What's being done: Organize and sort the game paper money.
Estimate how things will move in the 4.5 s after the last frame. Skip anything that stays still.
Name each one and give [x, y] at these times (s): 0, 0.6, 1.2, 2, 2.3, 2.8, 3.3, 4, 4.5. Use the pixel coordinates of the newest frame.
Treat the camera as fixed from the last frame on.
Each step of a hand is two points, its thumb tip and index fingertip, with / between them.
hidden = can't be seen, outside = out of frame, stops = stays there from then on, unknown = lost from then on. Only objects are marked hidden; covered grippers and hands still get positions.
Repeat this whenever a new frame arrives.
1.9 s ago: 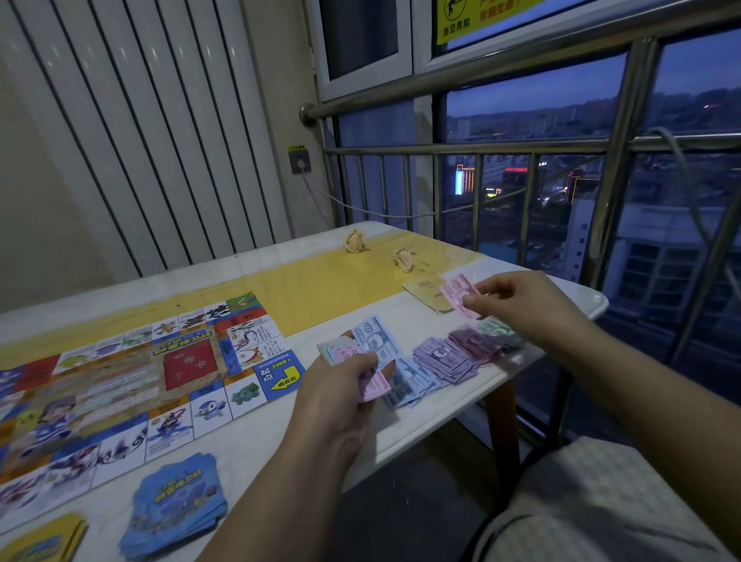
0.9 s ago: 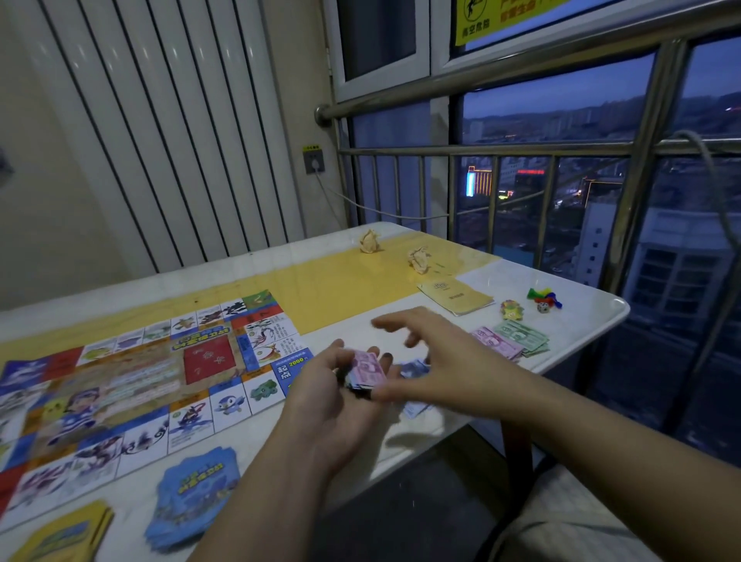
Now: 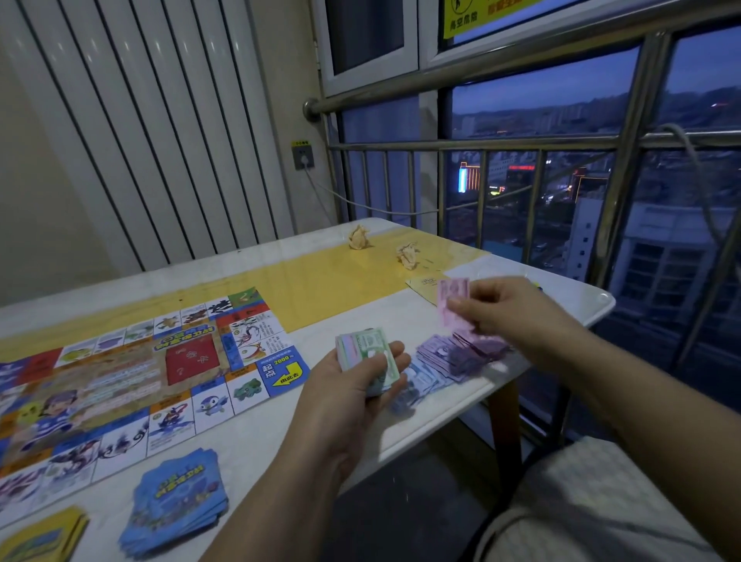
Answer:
stack of play money: [365, 359] [409, 348] [401, 347] [396, 353] [392, 359] [364, 370] [331, 379] [330, 387] [320, 389]
pink play banknote: [455, 304] [468, 320] [483, 338] hidden hidden hidden hidden hidden hidden
green play banknote: [376, 357] [428, 345] [503, 325] hidden hidden hidden hidden hidden hidden
pink play banknote: hidden [400, 345] [413, 345] [478, 338] hidden hidden hidden hidden hidden
bunch of blue play banknotes: hidden hidden hidden [404, 349] [413, 346] [406, 344] [373, 367] [368, 374] [392, 347]
left hand: [385, 353]/[390, 337] [436, 343]/[437, 330] [419, 344]/[421, 329] [411, 345]/[404, 324] [411, 346]/[414, 325] [371, 351]/[375, 337] [359, 355]/[346, 340] [355, 361]/[344, 349] [321, 353]/[325, 347]
right hand: [446, 301]/[446, 314] [421, 340]/[432, 350] [488, 288]/[494, 281] [451, 288]/[452, 280] [402, 334]/[416, 344] [392, 330]/[390, 345] [359, 353]/[355, 360] [351, 360]/[344, 365] [366, 333]/[365, 319]

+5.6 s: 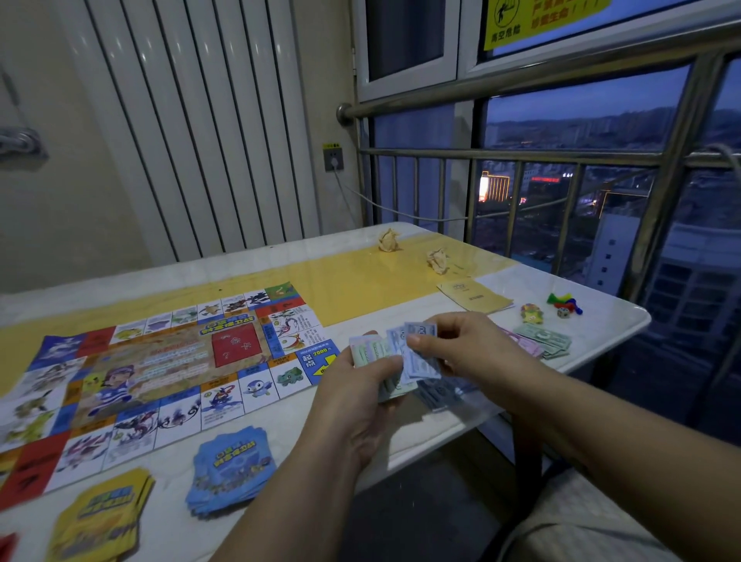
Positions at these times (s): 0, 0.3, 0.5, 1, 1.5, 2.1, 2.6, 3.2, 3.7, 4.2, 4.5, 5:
stack of play money: [375, 363] [368, 360] [372, 367] [400, 359] [428, 348] [428, 347] [412, 362] [442, 355] [466, 347] [445, 339] stops
bunch of blue play banknotes: [416, 350] [428, 340] [430, 376] hidden hidden hidden hidden hidden hidden hidden hidden hidden
green play banknote: [376, 362] [374, 357] [375, 363] [431, 347] [538, 322] hidden hidden hidden hidden hidden hidden hidden
purple play banknote: hidden hidden hidden [406, 358] [438, 343] [451, 335] [489, 359] hidden hidden hidden hidden hidden
green play banknote: hidden hidden hidden hidden hidden [434, 360] [425, 363] [528, 318] hidden hidden hidden hidden
bunch of green play banknotes: hidden hidden hidden hidden hidden hidden hidden [456, 358] [480, 336] [478, 325] [473, 326] [478, 315]
left hand: [405, 357]/[398, 337] [387, 351]/[383, 333] [374, 353]/[385, 341] [412, 359]/[406, 318] [441, 340]/[433, 315] [454, 336]/[454, 325] [418, 359]/[409, 327] [451, 358]/[443, 325] [484, 345]/[491, 317] [471, 336]/[484, 317] [464, 339]/[477, 323] [457, 341]/[473, 316]
right hand: [403, 339]/[403, 345] [411, 327]/[422, 344] [407, 356]/[416, 337] [417, 342]/[437, 356] [527, 308]/[537, 301] [452, 327]/[461, 318] [469, 327]/[477, 305] [524, 319]/[529, 307] [477, 330]/[488, 342] [474, 318]/[471, 333] [476, 322]/[468, 332] [476, 316]/[466, 320]

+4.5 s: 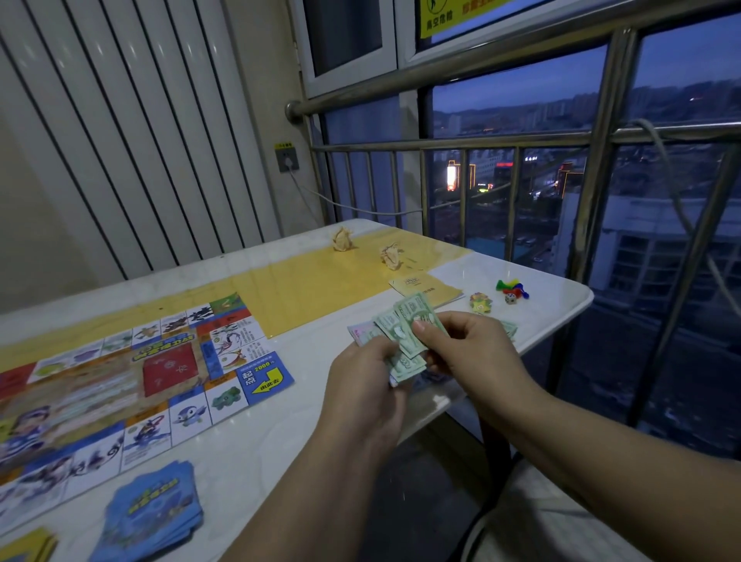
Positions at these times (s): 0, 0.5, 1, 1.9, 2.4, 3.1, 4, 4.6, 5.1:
stack of play money: [377, 345] [376, 343] [364, 350] [370, 357] [377, 362] [294, 380] [370, 358] [399, 334] [367, 341]
bunch of green play banknotes: [411, 324] [413, 313] [402, 328] [490, 313] hidden hidden hidden hidden hidden
blue play banknote: hidden hidden [361, 346] [368, 352] [381, 363] [379, 338] hidden hidden hidden
green play banknote: hidden hidden hidden hidden hidden [300, 384] [433, 304] hidden hidden
pink play banknote: hidden hidden hidden hidden hidden hidden [378, 363] [414, 333] [459, 335]
left hand: [400, 340]/[412, 322] [394, 343]/[406, 315] [390, 331]/[402, 323] [383, 316]/[392, 325] [390, 356]/[394, 337] [310, 363]/[321, 338] [384, 361]/[394, 318] [422, 329]/[428, 304] [381, 332]/[393, 317]
right hand: [413, 320]/[406, 332] [411, 315]/[400, 320] [399, 325]/[389, 327] [487, 315]/[495, 309] [433, 297]/[424, 292] [366, 325]/[369, 314] [439, 282]/[424, 283] [404, 305]/[413, 319] [437, 311]/[435, 277]

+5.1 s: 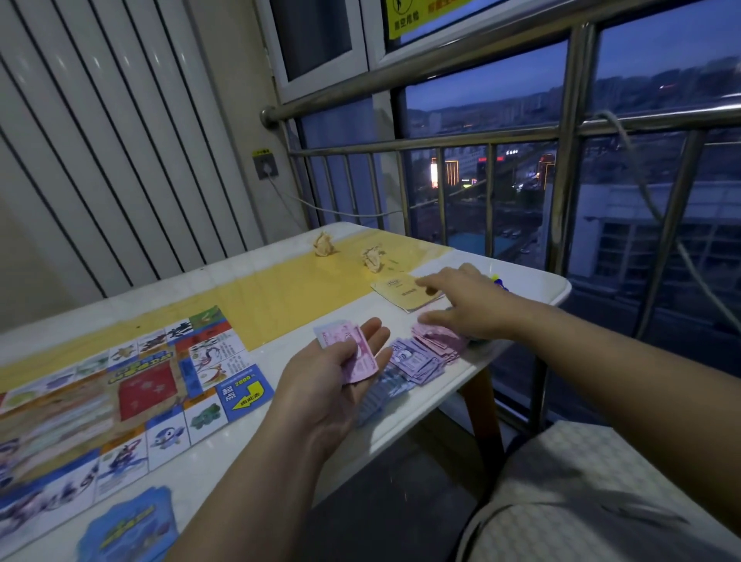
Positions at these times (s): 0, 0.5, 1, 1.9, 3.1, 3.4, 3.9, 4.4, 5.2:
stack of play money: [345, 349] [347, 360] [340, 357] [359, 348] [350, 359] [360, 345] [354, 338] [335, 336] [335, 355]
pink play banknote: [352, 351] [374, 345] [436, 336] hidden hidden hidden hidden hidden hidden
green play banknote: hidden [356, 370] [353, 357] hidden hidden hidden hidden [469, 323] hidden
pink play banknote: hidden hidden [321, 351] [376, 339] [434, 334] hidden hidden hidden [437, 338]
bunch of green play banknotes: hidden hidden hidden hidden [357, 361] [371, 346] [387, 340] [381, 344] [444, 292]
left hand: [358, 339]/[370, 323] [359, 358]/[373, 333] [354, 346]/[365, 332] [391, 345]/[398, 335] [360, 359]/[373, 343] [385, 336]/[391, 324] [370, 332]/[390, 322] [358, 330]/[376, 324] [336, 339]/[348, 325]
right hand: [415, 313]/[412, 278] [360, 324]/[368, 333] [392, 289]/[401, 287] [370, 324]/[384, 338] [420, 316]/[413, 296] [365, 322]/[381, 329] [380, 326]/[379, 333] [378, 331]/[365, 333] [437, 277]/[434, 272]

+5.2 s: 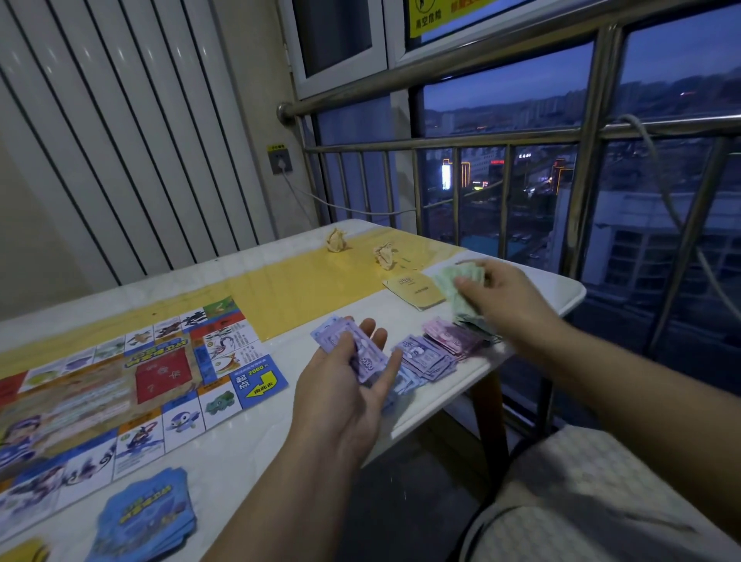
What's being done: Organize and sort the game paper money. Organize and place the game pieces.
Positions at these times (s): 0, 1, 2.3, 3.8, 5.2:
stack of play money: [351, 348] [354, 365] [318, 396] hidden hidden
bunch of green play banknotes: [461, 290] [488, 321] stops
stack of blue play banknotes: [405, 380] hidden hidden [361, 371] hidden
left hand: [352, 332]/[364, 319] [357, 357]/[373, 343] [294, 384]/[321, 375] [345, 356]/[325, 320] [512, 351]/[489, 340]
right hand: [454, 275]/[451, 271] [366, 344]/[359, 358] [328, 380]/[312, 391] [354, 358]/[353, 337] [467, 309]/[470, 296]

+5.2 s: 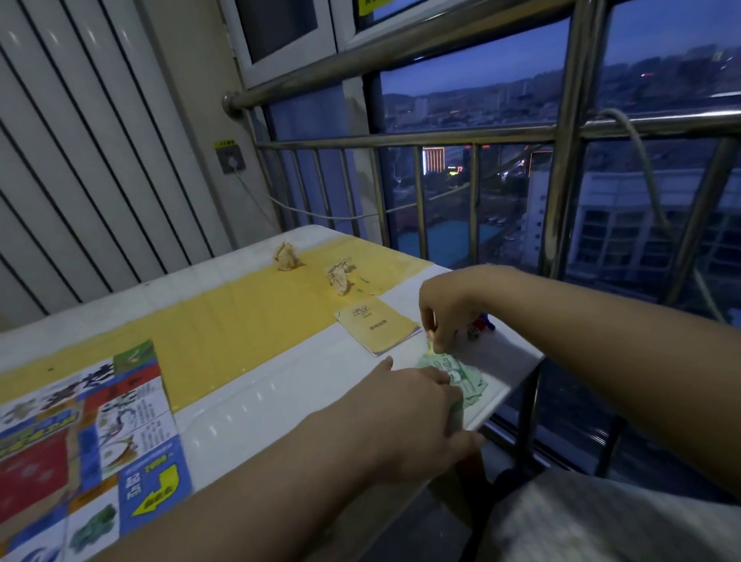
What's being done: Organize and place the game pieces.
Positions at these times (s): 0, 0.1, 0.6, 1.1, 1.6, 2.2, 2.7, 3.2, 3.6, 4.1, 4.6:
yellow character game pieces: [433, 340] [431, 340] [429, 337] [430, 330] [442, 307] [478, 327] [476, 317] [469, 312] [451, 303] [158, 494] hidden
small purple game piece: hidden hidden hidden hidden hidden hidden [445, 348] [434, 337] [429, 301] [175, 456] outside
left hand: [482, 427]/[456, 399] [480, 426]/[456, 399] [479, 424]/[454, 398] [477, 425]/[451, 404] [478, 415]/[451, 404] [439, 343]/[450, 336] [436, 346]/[453, 344] [434, 333]/[435, 334] [431, 299]/[428, 299] [158, 427]/[176, 399] outside
right hand: [430, 351]/[435, 330] [430, 352]/[437, 329] [429, 351]/[433, 328] [432, 347]/[431, 337] [430, 321]/[424, 311] [470, 332]/[461, 328] [464, 324]/[458, 321] [454, 317]/[451, 314] [431, 299]/[418, 281] [174, 452]/[123, 436] outside

